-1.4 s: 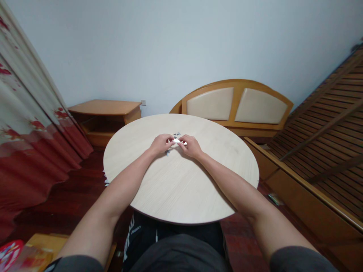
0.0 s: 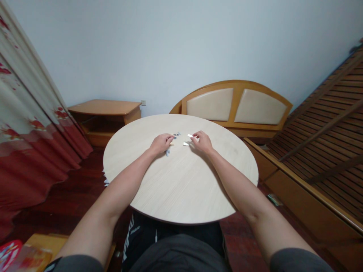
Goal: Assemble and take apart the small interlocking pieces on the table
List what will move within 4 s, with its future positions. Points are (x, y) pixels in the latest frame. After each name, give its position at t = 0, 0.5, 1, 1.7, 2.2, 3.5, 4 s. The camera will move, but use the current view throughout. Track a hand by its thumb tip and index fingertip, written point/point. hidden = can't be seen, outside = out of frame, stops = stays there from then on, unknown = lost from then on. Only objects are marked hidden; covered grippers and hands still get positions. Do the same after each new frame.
right hand: (192, 137)/(192, 137) (193, 142)/(194, 143) (188, 138)/(187, 136) (175, 136)/(176, 137) (177, 138)/(176, 137) (176, 143)/(174, 143) (175, 142)/(174, 142)

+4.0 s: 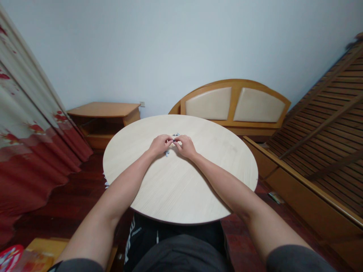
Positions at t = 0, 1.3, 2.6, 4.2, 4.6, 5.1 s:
dark gray plastic piece: (174, 141) (174, 142) (175, 140) (190, 150) stops
left hand: (172, 141)/(173, 143) (172, 144)/(173, 143) (173, 141)/(175, 140) (167, 137)/(169, 139) (169, 139)/(172, 139) (155, 140)/(155, 140)
right hand: (174, 142)/(173, 142) (175, 144)/(174, 142) (175, 143)/(176, 142) (190, 154)/(190, 151) (187, 138)/(190, 143) (187, 137)/(191, 144)

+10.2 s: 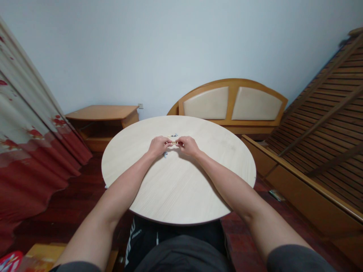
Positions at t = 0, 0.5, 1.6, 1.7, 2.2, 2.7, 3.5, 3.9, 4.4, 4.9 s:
tan plastic piece: (174, 142) (174, 142) (174, 141) (174, 141) (173, 141) (173, 141) (173, 141) (163, 142) (163, 143) hidden
left hand: (171, 144)/(172, 143) (171, 143)/(172, 143) (172, 143)/(173, 142) (172, 143)/(173, 142) (172, 142)/(173, 141) (173, 144)/(173, 141) (172, 143)/(172, 142) (163, 144)/(163, 143) (164, 144)/(163, 143) (170, 143)/(170, 149)
right hand: (177, 145)/(175, 144) (177, 145)/(176, 144) (175, 144)/(173, 141) (175, 144)/(173, 142) (174, 142)/(173, 142) (175, 142)/(173, 142) (175, 142)/(174, 141) (176, 142)/(175, 141) (176, 142)/(176, 144) (180, 137)/(180, 142)

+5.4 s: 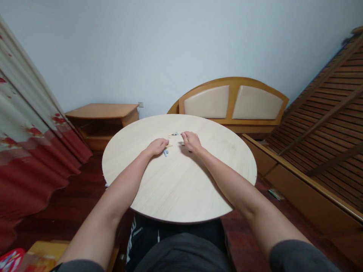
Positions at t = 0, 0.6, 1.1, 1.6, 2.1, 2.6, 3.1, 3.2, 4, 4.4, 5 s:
light blue plastic piece: (176, 134) (179, 134) (198, 140) (199, 141) (198, 141) (188, 138) (175, 143) stops
left hand: (169, 141)/(168, 149) (168, 142)/(167, 149) (166, 141)/(167, 146) (158, 142)/(162, 141) (160, 143)/(162, 143) (167, 140)/(168, 141) (173, 144)/(174, 144) stops
right hand: (182, 134)/(181, 137) (179, 133)/(180, 135) (198, 140)/(199, 138) (199, 140)/(200, 141) (200, 141)/(200, 141) (189, 140)/(189, 139) (177, 145)/(176, 144) (177, 145)/(175, 143) (184, 148)/(186, 148) (185, 144)/(185, 140) (189, 138)/(188, 137)

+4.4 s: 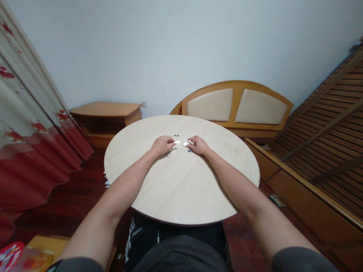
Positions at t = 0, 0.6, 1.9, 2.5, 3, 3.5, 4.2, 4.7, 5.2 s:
light blue plastic piece: (177, 142) (176, 142) (178, 141) (178, 143) (174, 143) (161, 153) (163, 154) stops
left hand: (174, 144)/(175, 144) (173, 144)/(174, 145) (177, 143)/(177, 145) (177, 145)/(177, 145) (173, 144)/(173, 145) (160, 155)/(160, 154) (162, 157)/(159, 154) (162, 147)/(160, 147) (169, 141)/(170, 142)
right hand: (187, 145)/(187, 141) (192, 139)/(190, 138) (180, 142)/(179, 143) (180, 144)/(179, 143) (181, 142)/(180, 142) (185, 141)/(183, 142) (184, 139)/(182, 141) (171, 137)/(173, 137) (181, 141)/(178, 141)

